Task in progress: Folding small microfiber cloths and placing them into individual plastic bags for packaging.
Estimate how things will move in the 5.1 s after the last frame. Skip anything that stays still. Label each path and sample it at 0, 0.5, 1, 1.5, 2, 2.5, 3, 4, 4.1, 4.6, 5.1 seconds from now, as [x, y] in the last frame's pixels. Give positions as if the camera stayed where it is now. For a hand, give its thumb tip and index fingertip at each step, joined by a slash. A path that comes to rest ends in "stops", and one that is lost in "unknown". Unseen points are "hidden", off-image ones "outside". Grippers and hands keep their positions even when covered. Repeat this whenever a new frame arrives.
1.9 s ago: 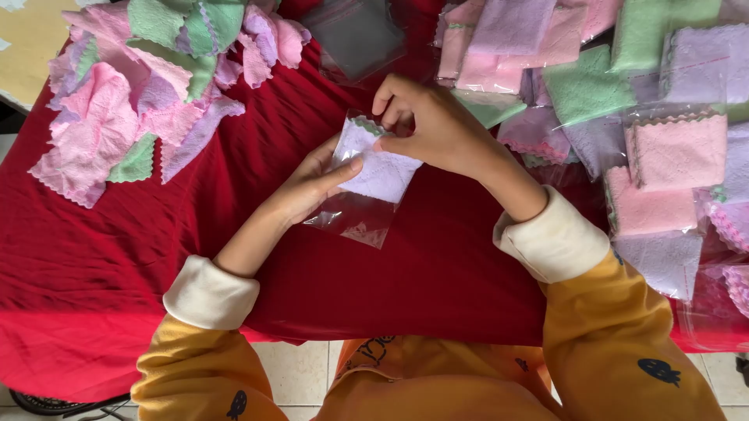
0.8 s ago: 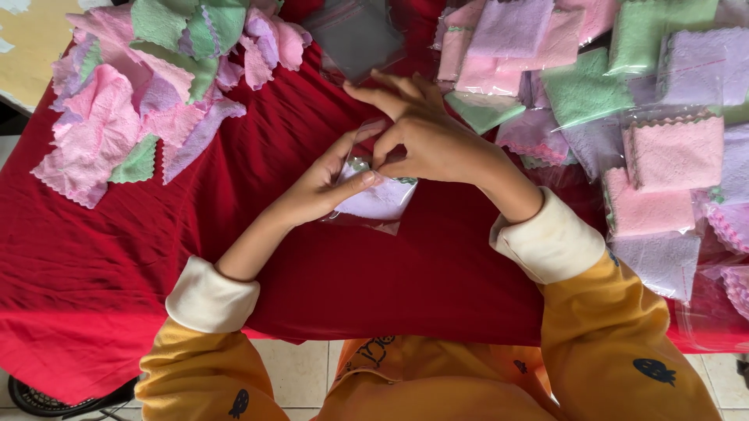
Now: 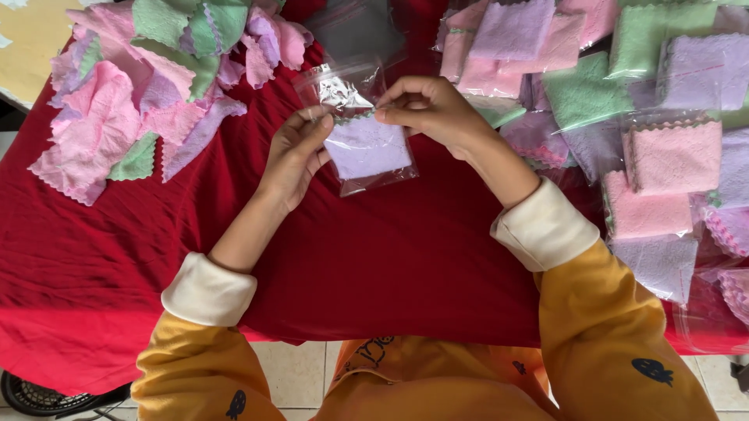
lavender and green cloth: [367, 145] [361, 150] [365, 119] [363, 120] [357, 144] [354, 149] [359, 157] stops
clear plastic bag: [359, 126] [352, 128] [366, 88] [367, 92] [353, 116] [347, 121] [354, 134] [354, 142] stops
left hand: [331, 121]/[329, 109] [328, 122]/[315, 134] [344, 137]/[341, 136] [337, 140]/[340, 125] [333, 124]/[334, 128] [328, 126]/[324, 126] [328, 123]/[307, 109] [363, 175]/[351, 137] [364, 174]/[350, 137] [366, 174]/[352, 138] [341, 148]/[352, 131]
right hand: [376, 116]/[378, 110] [371, 122]/[374, 119] [389, 76]/[399, 86] [374, 98]/[376, 98] [377, 107]/[376, 105] [374, 121]/[373, 112] [388, 104]/[386, 99] [356, 159]/[354, 125] [356, 159]/[354, 127] [357, 158]/[356, 128] [365, 153]/[360, 128]

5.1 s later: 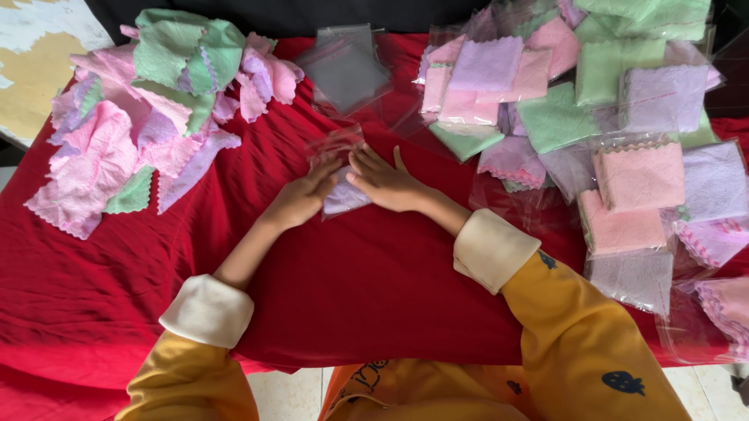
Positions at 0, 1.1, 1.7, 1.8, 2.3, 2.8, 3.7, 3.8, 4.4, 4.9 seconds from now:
lavender and green cloth: [348, 189] [550, 32] [545, 44] stops
clear plastic bag: [343, 173] [545, 26] [537, 36] stops
lavender and pink cloth: [161, 139] [161, 139] [161, 139] [161, 139] [154, 134] [278, 160] [402, 202] [400, 214] [348, 130] [358, 199]
left hand: [333, 177]/[343, 160] [297, 157]/[303, 153] [192, 150]/[159, 142] [181, 148]/[163, 146] [159, 143]/[157, 144] [286, 134]/[289, 133] [355, 193]/[345, 165] [339, 189]/[335, 180] [274, 155]/[274, 147] [305, 206]/[297, 204]
right hand: [356, 180]/[351, 156] [538, 46]/outside [490, 59]/[499, 33] [484, 62]/[491, 41] [427, 117]/[417, 104] [371, 169]/[361, 138] [363, 168]/[378, 168] [376, 176]/[375, 176] [412, 147]/[413, 126] [390, 210]/[404, 212]

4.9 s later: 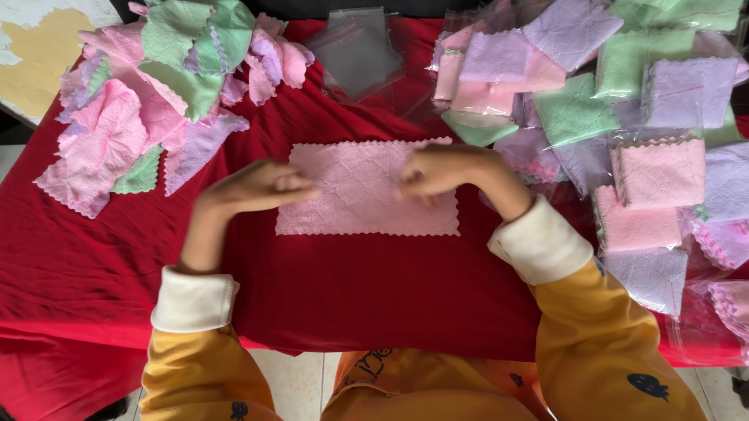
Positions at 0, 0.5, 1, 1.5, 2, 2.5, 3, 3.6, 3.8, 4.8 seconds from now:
lavender and pink cloth: [367, 188] [368, 187] [369, 189] [370, 191] [375, 189] [395, 189] [393, 189] [394, 189] [387, 190] [364, 183]
left hand: [314, 194]/[305, 191] [367, 191]/[345, 148] [315, 192]/[294, 161] [302, 210]/[273, 199] [328, 202]/[318, 194] [366, 169]/[362, 157] [378, 202]/[365, 147] [382, 211]/[378, 161] [350, 149]/[364, 156] [342, 157]/[333, 130]
right hand: [400, 201]/[414, 204] [368, 189]/[374, 148] [407, 181]/[425, 144] [409, 227]/[409, 182] [408, 195]/[398, 171] [394, 206]/[375, 201] [410, 237]/[411, 229] [457, 226]/[450, 224] [404, 205]/[398, 204] [346, 218]/[337, 219]

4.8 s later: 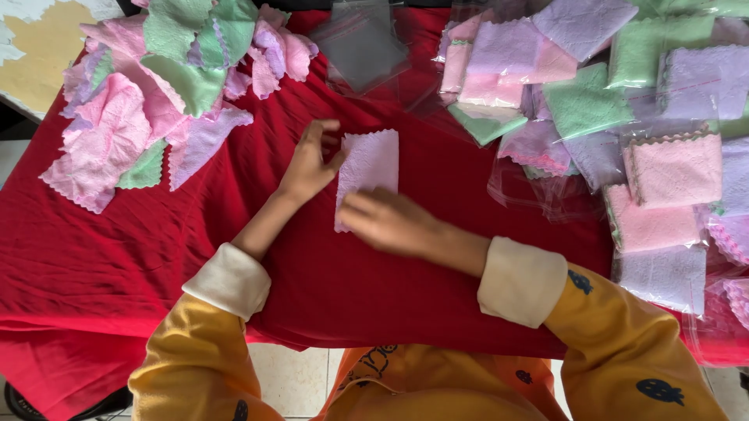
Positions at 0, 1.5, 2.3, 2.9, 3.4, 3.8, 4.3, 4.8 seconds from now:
lavender and pink cloth: [367, 178] [366, 181] [368, 183] [374, 209] [372, 204] [366, 206] [372, 207] [378, 207]
left hand: [345, 152]/[336, 124] [353, 177]/[357, 176] [349, 172]/[356, 170] [355, 197]/[371, 193] [357, 183]/[354, 191] [356, 188]/[350, 189] [396, 198]/[392, 165] [394, 199]/[364, 152]
right hand: [349, 213]/[340, 214] [394, 227]/[382, 219] [375, 217]/[374, 223] [388, 168]/[376, 179] [388, 180]/[383, 156] [369, 197]/[357, 172] [353, 228]/[355, 191] [373, 222]/[380, 175]

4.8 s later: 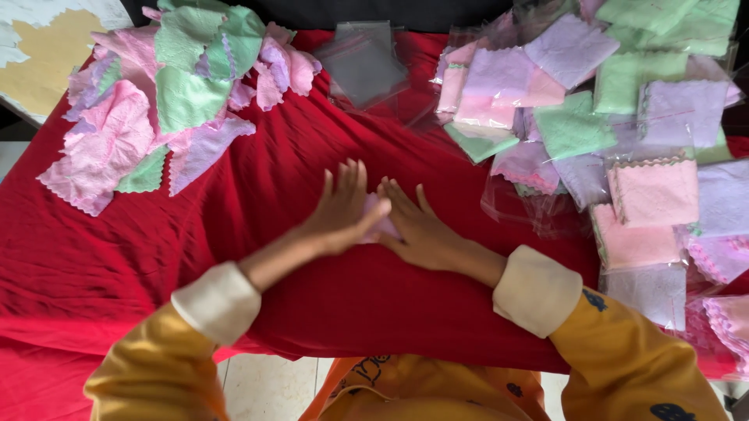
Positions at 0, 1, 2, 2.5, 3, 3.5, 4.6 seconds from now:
lavender and pink cloth: [376, 220] [406, 190] [411, 192] [411, 192] [411, 192] [411, 192] [439, 108]
clear plastic bag: hidden [364, 68] [405, 155] [382, 162] [422, 242] [416, 225] [409, 192]
left hand: [391, 213]/[363, 167] [360, 83]/[367, 79] [362, 170]/[342, 115] [381, 174]/[385, 165] [373, 221]/[408, 190] [408, 202]/[428, 209] [397, 191]/[410, 183]
right hand: [371, 234]/[378, 189] [414, 193]/[413, 149] [420, 153]/[416, 133] [421, 149]/[410, 135] [418, 192]/[422, 208] [406, 153]/[392, 145] [440, 114]/[458, 89]

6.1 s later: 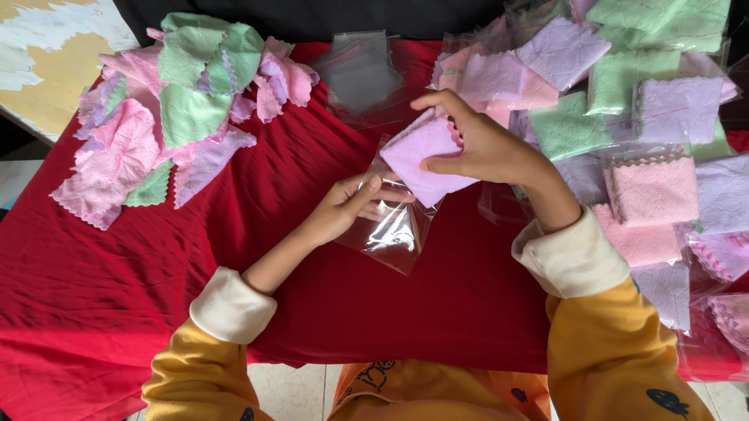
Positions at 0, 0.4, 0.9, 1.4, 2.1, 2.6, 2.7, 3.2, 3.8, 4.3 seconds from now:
lavender and pink cloth: [428, 158] [434, 179] [435, 186] [420, 184] [414, 182] [413, 181] [410, 182] [391, 179] [383, 218] [370, 192]
clear plastic bag: [392, 210] [397, 215] [397, 217] [380, 233] [377, 225] [382, 226] [379, 226] [377, 203] [381, 206] [362, 166]
left hand: [379, 176]/[402, 178] [389, 199]/[404, 192] [386, 194]/[396, 172] [391, 209]/[406, 178] [393, 201]/[407, 177] [391, 203]/[408, 171] [391, 207]/[405, 170] [381, 184]/[392, 149] [391, 195]/[397, 148] [345, 152]/[355, 122]
right hand: [422, 161]/[417, 107] [418, 177]/[412, 157] [409, 179]/[399, 173] [394, 193]/[385, 151] [402, 176]/[386, 130] [415, 176]/[402, 108] [412, 177]/[400, 114] [400, 165]/[408, 155] [385, 206]/[391, 199] [406, 167]/[393, 148]

